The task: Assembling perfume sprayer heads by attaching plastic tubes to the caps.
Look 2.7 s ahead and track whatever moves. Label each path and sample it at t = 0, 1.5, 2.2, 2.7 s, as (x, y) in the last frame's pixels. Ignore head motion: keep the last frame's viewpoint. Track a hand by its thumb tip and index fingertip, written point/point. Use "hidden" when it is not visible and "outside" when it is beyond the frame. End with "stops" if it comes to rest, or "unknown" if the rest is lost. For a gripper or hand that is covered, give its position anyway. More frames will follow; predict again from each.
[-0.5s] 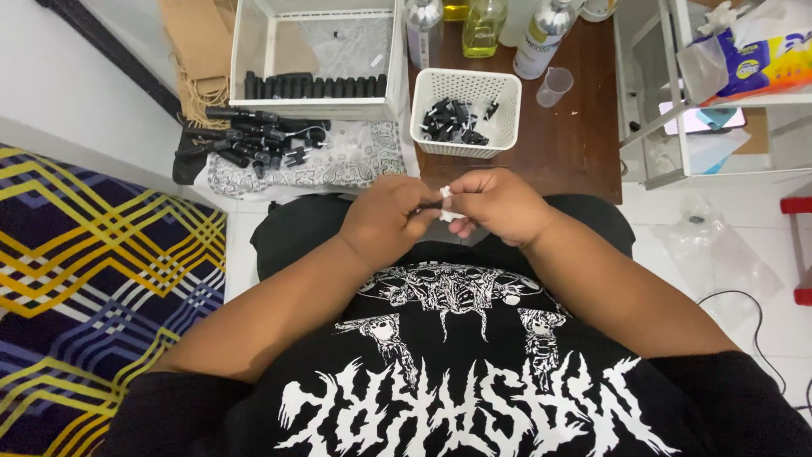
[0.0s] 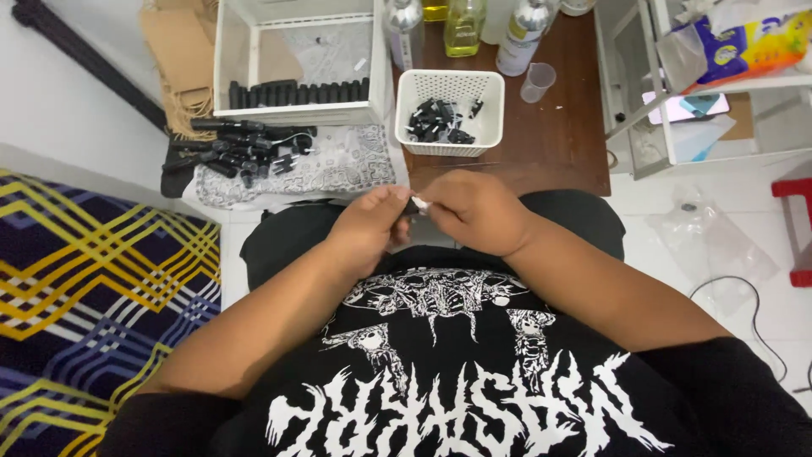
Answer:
small black perfume sprayer: (414, 209) hidden (478, 173) (401, 209)
small white tissue wad: (420, 203) (434, 245) (500, 184) (421, 216)
left hand: (403, 194)/(413, 195) (399, 207)/(412, 217) (344, 189)/(339, 206) (374, 179)/(393, 200)
right hand: (424, 208)/(415, 196) (407, 224)/(423, 239) (465, 186)/(479, 167) (403, 228)/(403, 194)

